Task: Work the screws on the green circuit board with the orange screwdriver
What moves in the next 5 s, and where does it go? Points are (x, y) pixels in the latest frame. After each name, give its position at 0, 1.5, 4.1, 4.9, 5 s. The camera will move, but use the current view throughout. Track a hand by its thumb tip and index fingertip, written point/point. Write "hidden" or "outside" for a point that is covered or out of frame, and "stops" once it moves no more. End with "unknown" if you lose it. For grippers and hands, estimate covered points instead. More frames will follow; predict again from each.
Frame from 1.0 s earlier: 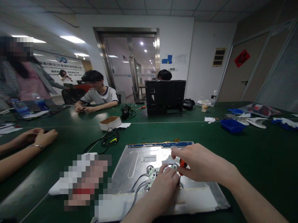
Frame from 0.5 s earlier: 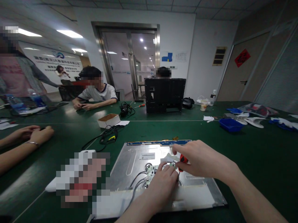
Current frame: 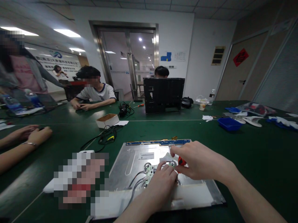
orange and black screwdriver: (182, 162) (201, 136) (255, 159) (273, 174) (274, 175)
silver LCD panel: (160, 175) (160, 175) (234, 163) (235, 164) (236, 164)
green circuit board: (157, 174) (157, 174) (242, 166) (243, 166) (244, 166)
left hand: (176, 181)/(178, 179) (154, 159)/(155, 154) (235, 198)/(216, 168) stops
right hand: (178, 168)/(173, 160) (188, 133)/(200, 139) (251, 156)/(248, 158) (264, 174)/(260, 175) (265, 174)/(261, 175)

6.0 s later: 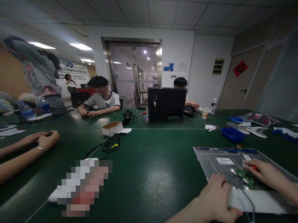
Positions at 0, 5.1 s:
silver LCD panel: (246, 177) (163, 197)
green circuit board: (252, 180) (164, 209)
left hand: (248, 219)/(230, 185) (147, 182)/(151, 169)

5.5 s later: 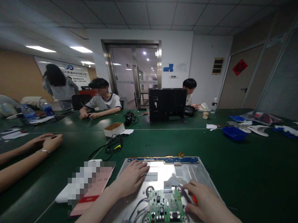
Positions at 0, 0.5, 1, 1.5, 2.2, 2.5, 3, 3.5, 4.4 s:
orange and black screwdriver: (194, 199) (190, 199) (191, 200) (189, 188) (157, 176) (166, 181) (185, 192) (185, 188) (188, 191)
left hand: (145, 176)/(151, 170) (143, 192)/(146, 192) (145, 189)/(147, 190) (145, 185)/(145, 186) (139, 215)/(143, 213) (144, 186)/(146, 187) (147, 176)/(147, 174) (146, 193)/(151, 194) (148, 193)/(153, 193)
right hand: (187, 208)/(181, 194) (185, 199)/(179, 199) (190, 202)/(181, 199) (189, 190)/(180, 189) (155, 178)/(153, 177) (170, 173)/(166, 172) (186, 200)/(170, 186) (178, 190)/(174, 193) (184, 202)/(175, 196)

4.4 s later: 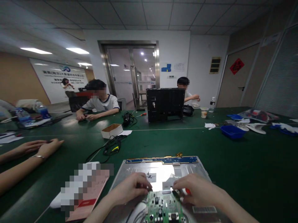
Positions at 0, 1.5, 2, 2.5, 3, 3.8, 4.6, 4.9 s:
orange and black screwdriver: (187, 191) (206, 174) (192, 161) (186, 166) (184, 167) stops
left hand: (147, 194)/(152, 195) (149, 196)/(152, 190) (149, 166)/(148, 168) (150, 171)/(153, 171) (146, 169)/(147, 172) (154, 191)/(155, 193) (153, 195)/(156, 193) (152, 192)/(155, 192)
right hand: (183, 203)/(174, 197) (185, 167)/(183, 163) (185, 160)/(177, 152) (184, 153)/(183, 161) (183, 155)/(179, 161) stops

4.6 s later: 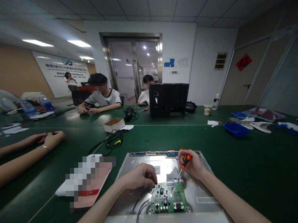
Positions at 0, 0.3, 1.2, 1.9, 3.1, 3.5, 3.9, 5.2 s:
orange and black screwdriver: (185, 163) (185, 163) (185, 163) (187, 160) (151, 160) (155, 159) (153, 160) (156, 162)
right hand: (184, 151)/(180, 157) (184, 151)/(180, 156) (183, 150)/(180, 157) (184, 146)/(182, 155) (150, 166)/(145, 155) (154, 163)/(150, 155) (153, 166)/(149, 159) (154, 166)/(150, 160)

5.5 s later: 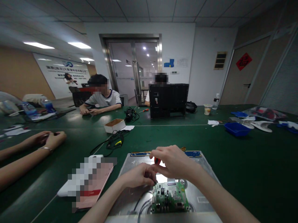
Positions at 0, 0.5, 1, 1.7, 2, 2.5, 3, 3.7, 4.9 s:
right hand: (151, 167)/(154, 163) (154, 168)/(149, 161) (158, 171)/(151, 162) (158, 169)/(150, 159) (155, 167)/(152, 161) (158, 170)/(151, 160) (153, 169)/(157, 165) (155, 168)/(152, 161) (154, 172)/(150, 165)

